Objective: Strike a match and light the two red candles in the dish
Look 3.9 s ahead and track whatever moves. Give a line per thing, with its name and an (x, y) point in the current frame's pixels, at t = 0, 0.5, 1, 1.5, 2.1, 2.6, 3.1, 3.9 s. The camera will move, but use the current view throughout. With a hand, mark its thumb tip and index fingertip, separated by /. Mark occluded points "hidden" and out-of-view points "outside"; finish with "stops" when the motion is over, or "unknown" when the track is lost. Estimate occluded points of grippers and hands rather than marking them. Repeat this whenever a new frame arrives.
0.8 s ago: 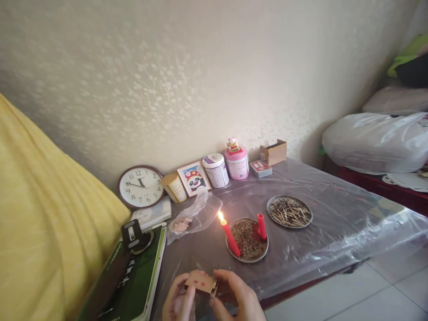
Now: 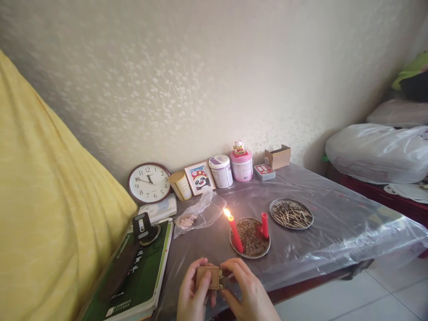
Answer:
wooden matchstick: hidden hidden hidden hidden (226, 263) (220, 269) (228, 259) (221, 273)
left hand: (210, 269)/(206, 261) (211, 268)/(207, 261) (218, 271)/(212, 263) (215, 269)/(210, 262) (207, 265)/(202, 260) (214, 270)/(210, 262) (215, 273)/(213, 268) (207, 277)/(211, 270)
right hand: (233, 295)/(219, 272) (234, 284)/(224, 270) (233, 275)/(228, 284) (235, 276)/(226, 281) (236, 262)/(234, 274) (229, 267)/(228, 279) (234, 260)/(233, 270) (229, 274)/(228, 285)

